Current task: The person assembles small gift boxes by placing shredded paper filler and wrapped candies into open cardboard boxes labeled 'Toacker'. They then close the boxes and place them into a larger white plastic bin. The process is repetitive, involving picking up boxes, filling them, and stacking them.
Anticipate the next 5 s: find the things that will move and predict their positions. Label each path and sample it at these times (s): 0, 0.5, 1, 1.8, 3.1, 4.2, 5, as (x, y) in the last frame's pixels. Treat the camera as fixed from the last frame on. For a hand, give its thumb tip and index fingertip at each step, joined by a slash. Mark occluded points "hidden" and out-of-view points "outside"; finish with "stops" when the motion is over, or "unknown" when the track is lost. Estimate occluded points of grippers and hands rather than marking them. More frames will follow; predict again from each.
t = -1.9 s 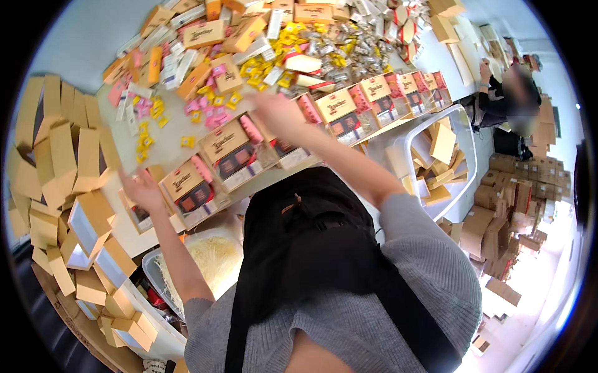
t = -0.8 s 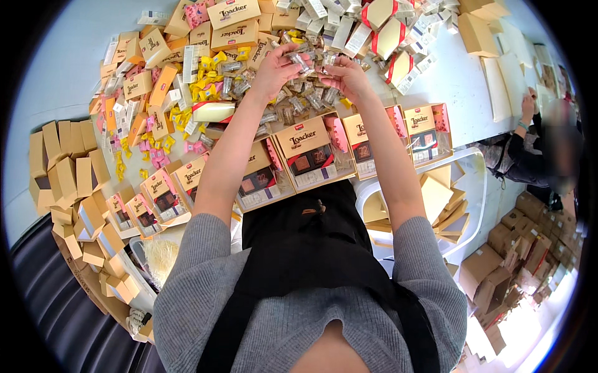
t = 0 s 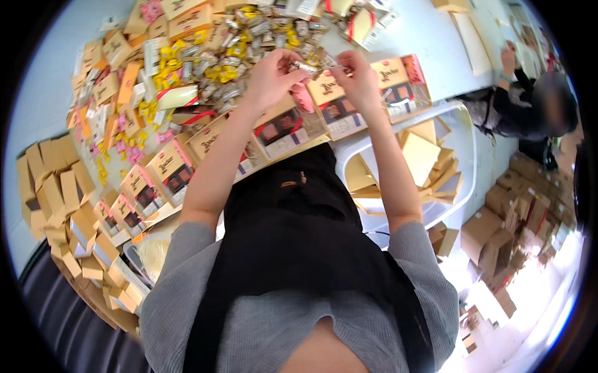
bunch of clear-wrapped candies: (316, 68) (420, 88) (415, 89) hidden hidden hidden hidden
yellow wrapped candy: hidden hidden hidden hidden (245, 61) (425, 92) hidden
left hand: (302, 69)/(302, 63) (414, 88)/(413, 85) (412, 91)/(409, 87) (301, 49)/(300, 50) (176, 71)/(173, 73) (422, 87)/(418, 86) (419, 88)/(420, 87)
right hand: (333, 70)/(338, 54) (427, 88)/(427, 85) (421, 90)/(417, 81) (419, 76)/(419, 65) (251, 49)/(246, 52) (428, 95)/(429, 93) (426, 87)/(426, 82)

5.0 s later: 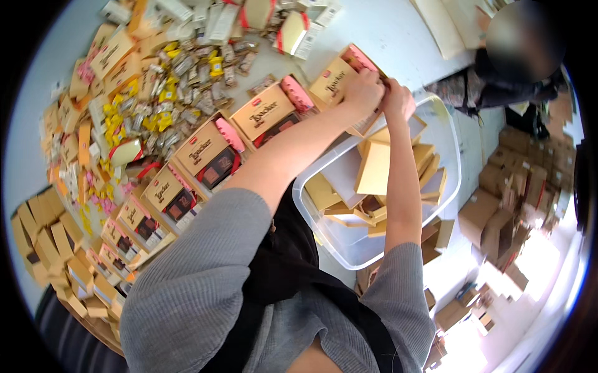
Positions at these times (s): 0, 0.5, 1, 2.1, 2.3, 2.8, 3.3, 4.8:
open Loacker gift box: (349, 86) (359, 91) (347, 90) stops
tan Loacker carton: (111, 52) (111, 52) (111, 52) (111, 52) (111, 52) (128, 42) (93, 81) hidden
left hand: (378, 91)/(379, 89) (335, 89)/(339, 81) (126, 161)/(117, 143) (90, 178)/(86, 170) (104, 189)/(101, 181) (140, 71)/(140, 54) (114, 103)/(104, 85) (294, 54)/(304, 41)
right hand: (389, 88)/(388, 82) (391, 90)/(392, 86) (243, 91)/(233, 77) (121, 39)/(144, 33) (170, 28)/(186, 31) (167, 9)/(169, 23) (121, 61)/(133, 51) outside/(351, 5)

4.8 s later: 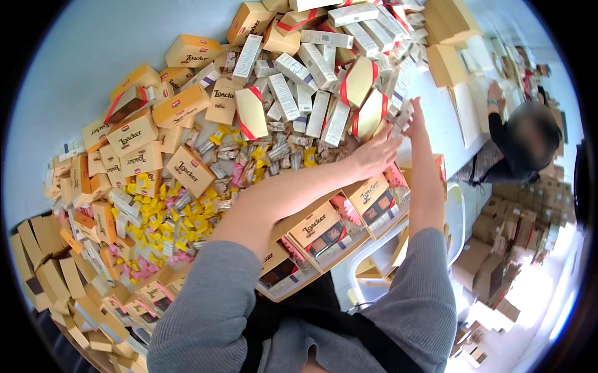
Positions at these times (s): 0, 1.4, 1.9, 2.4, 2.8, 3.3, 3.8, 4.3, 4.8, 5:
open Loacker gift box: (277, 270) (282, 264) (278, 260) (259, 274) (257, 279) stops
bunch of clear-wrapped candies: hidden hidden hidden hidden hidden (287, 218) (299, 256) (367, 236) (403, 228) (409, 208)
left hand: (381, 163)/(390, 153) (161, 304)/(147, 299) (197, 294)/(192, 292) (200, 299)/(198, 300) (210, 266)/(208, 258) (224, 211)/(219, 203) (273, 253)/(275, 233) (346, 236)/(346, 221) (398, 235)/(395, 225) (395, 213)/(403, 196)
right hand: (420, 97)/(412, 104) (274, 263)/(277, 249) (252, 267)/(263, 256) (241, 293)/(240, 277) (290, 238)/(293, 232) (285, 230)/(293, 209) (315, 264)/(306, 241) (379, 238)/(377, 223) (407, 231)/(408, 221) (418, 210)/(416, 204)

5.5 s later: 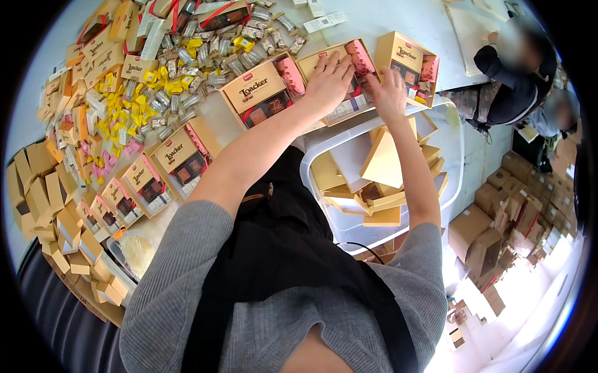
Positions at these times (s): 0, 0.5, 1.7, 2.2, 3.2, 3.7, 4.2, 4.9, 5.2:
bunch of clear-wrapped candies: hidden hidden hidden hidden hidden (216, 71) (140, 149) (163, 191) (170, 182)
left hand: (346, 86)/(351, 65) (332, 60)/(339, 47) (210, 176)/(205, 169) (218, 163)/(213, 159) (226, 160)/(218, 151) (203, 74)/(201, 68) (136, 170)/(134, 153) (166, 196)/(157, 187) (174, 186)/(165, 178)
right hand: (373, 86)/(370, 78) (375, 86)/(377, 78) (219, 160)/(211, 158) (216, 159)/(215, 156) (225, 80)/(221, 69) (221, 72)/(214, 57) (155, 140)/(154, 129) (177, 196)/(165, 183) (185, 185)/(176, 174)

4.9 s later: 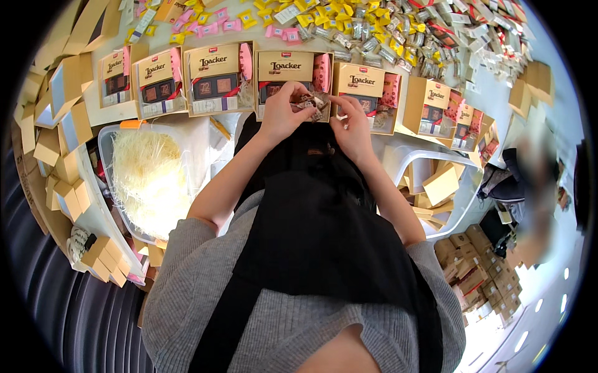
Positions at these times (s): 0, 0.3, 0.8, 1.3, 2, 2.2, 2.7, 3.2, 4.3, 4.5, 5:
bunch of clear-wrapped candies: hidden hidden hidden (351, 36) (328, 34) (269, 47) (242, 97) (256, 83) (248, 92) hidden hidden
bunch of clear-wrapped candies: hidden hidden hidden hidden hidden hidden hidden hidden hidden (337, 31) (380, 27)
left hand: (315, 111)/(307, 94) (320, 106)/(324, 93) (318, 106)/(320, 95) (321, 89)/(319, 78) (312, 32)/(318, 21) (243, 39)/(246, 23) (237, 107)/(235, 90) (259, 90)/(253, 75) (249, 94)/(241, 77) (279, 40)/(274, 24) outside
right hand: (332, 120)/(330, 99) (332, 114)/(336, 99) (339, 85)/(341, 85) (350, 42)/(353, 37) (357, 28)/(357, 16) (296, 36)/(296, 24) (254, 97)/(253, 89) (266, 82)/(261, 78) (308, 36)/(311, 33) (335, 29)/(336, 26) (391, 30)/(382, 13)

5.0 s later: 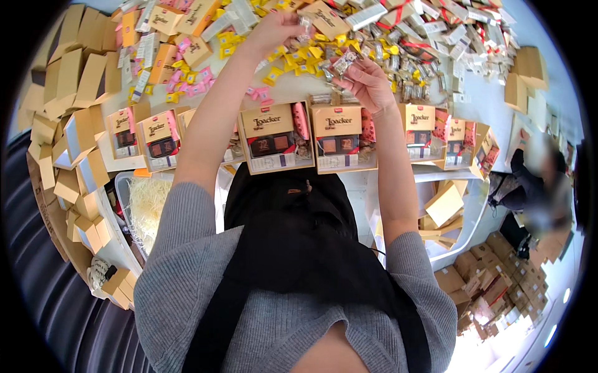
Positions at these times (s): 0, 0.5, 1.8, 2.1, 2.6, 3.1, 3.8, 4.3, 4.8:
bunch of clear-wrapped candies: (342, 65) (204, 134) (185, 141) hidden hidden hidden hidden hidden hidden
bunch of clear-wrapped candies: hidden hidden hidden hidden hidden (313, 68) (129, 153) (122, 187) (130, 151)
left hand: (306, 31)/(309, 24) (197, 137)/(196, 114) (185, 146)/(184, 140) (186, 141)/(185, 134) (192, 143)/(188, 133) (178, 145)/(172, 131) (131, 197)/(132, 195) (122, 192)/(121, 188) (128, 153)/(124, 150)
right hand: (352, 66)/(342, 50) (202, 130)/(200, 117) (190, 140)/(189, 137) (186, 142)/(187, 139) (323, 72)/(338, 63) (309, 73)/(314, 58) (126, 150)/(124, 145) (120, 182)/(118, 178) (131, 142)/(122, 139)

